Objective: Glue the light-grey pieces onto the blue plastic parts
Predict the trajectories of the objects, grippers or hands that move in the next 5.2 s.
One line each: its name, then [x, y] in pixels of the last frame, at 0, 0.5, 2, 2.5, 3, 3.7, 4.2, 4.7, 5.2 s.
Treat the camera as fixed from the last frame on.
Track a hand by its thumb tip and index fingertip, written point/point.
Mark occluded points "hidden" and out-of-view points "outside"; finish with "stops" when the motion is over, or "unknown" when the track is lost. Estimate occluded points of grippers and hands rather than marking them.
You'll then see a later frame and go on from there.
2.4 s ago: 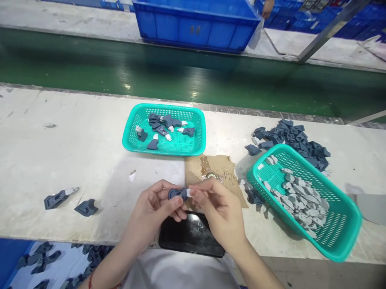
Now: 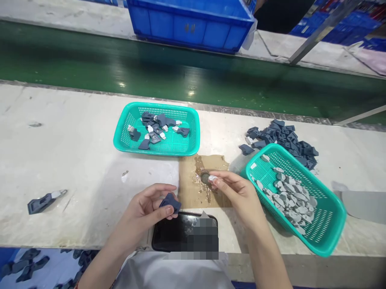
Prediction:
blue plastic part: [170, 203] [175, 199] [181, 201] [178, 207] [178, 209] [171, 186] [140, 134] stops
light-grey piece: [212, 178] [213, 177] [200, 196] [193, 201] [190, 207] [186, 183] [140, 127] stops
long blue plastic part with light-grey tip: [43, 203] [43, 203] [43, 203] [43, 203] [43, 203] [43, 203] [42, 204] [40, 205] [118, 179]
left hand: [175, 203]/[176, 192] [179, 202]/[181, 187] [187, 203]/[191, 199] [185, 209]/[194, 204] [184, 209]/[189, 216] [179, 187]/[188, 179] [88, 165]/[81, 145] [61, 199]/[59, 194] [125, 183]/[121, 171]
right hand: [212, 179]/[211, 176] [214, 179]/[211, 176] [202, 194]/[200, 188] [195, 201]/[189, 196] [192, 207]/[185, 206] [233, 188]/[225, 190] [257, 183]/[256, 187] unknown

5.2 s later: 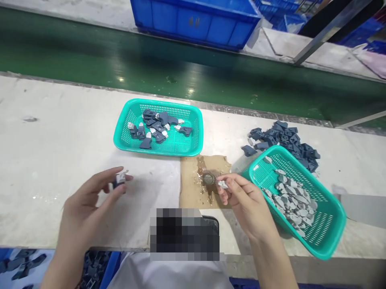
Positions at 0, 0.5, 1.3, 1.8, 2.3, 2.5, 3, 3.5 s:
long blue plastic part with light-grey tip: [119, 181] [167, 191] [177, 200] [180, 205] [182, 201] [181, 198] [184, 203] [173, 198]
light-grey piece: [223, 184] [219, 181] [213, 181] [200, 200] [207, 200] [211, 199] [207, 200] [212, 196]
left hand: [126, 183]/[121, 171] [167, 197]/[171, 187] [180, 202]/[183, 195] [187, 208]/[189, 202] [187, 204]/[186, 193] [183, 202]/[180, 192] [184, 205]/[183, 195] [175, 199]/[177, 187]
right hand: [225, 178]/[217, 180] [221, 178]/[218, 180] [215, 182]/[214, 181] [206, 198]/[204, 196] [213, 199]/[211, 196] [216, 197]/[214, 194] [213, 198]/[210, 196] [217, 196]/[216, 193]

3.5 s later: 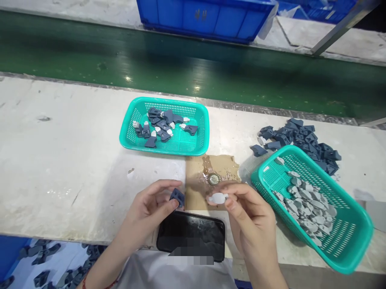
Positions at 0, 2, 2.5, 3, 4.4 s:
light-grey piece: [218, 198] hidden hidden [187, 171] [180, 172]
small green plastic basket: [165, 127] outside hidden hidden hidden
left hand: [179, 199]/[181, 186] outside [46, 265]/[31, 267] [103, 236]/[94, 230] unknown

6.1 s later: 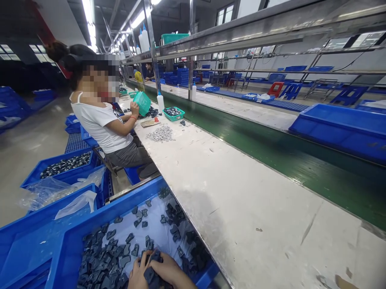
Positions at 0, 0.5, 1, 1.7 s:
handful of blue plastic parts: [153, 269] [148, 246] [199, 203] [235, 205]
left hand: [155, 284]/[156, 258] [152, 257]/[151, 237] [200, 220]/[205, 190] [226, 221]/[229, 190]
right hand: [148, 264]/[148, 262] [149, 241]/[146, 237] [198, 194]/[195, 190] [240, 198]/[255, 193]

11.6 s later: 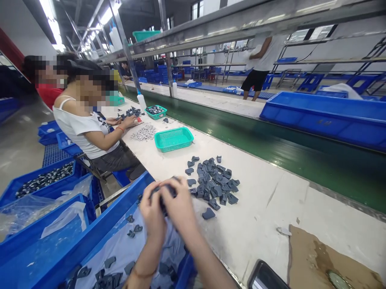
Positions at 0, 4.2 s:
handful of blue plastic parts: [165, 195] [208, 176]
left hand: [160, 187]/[161, 184] [172, 157]/[168, 152]

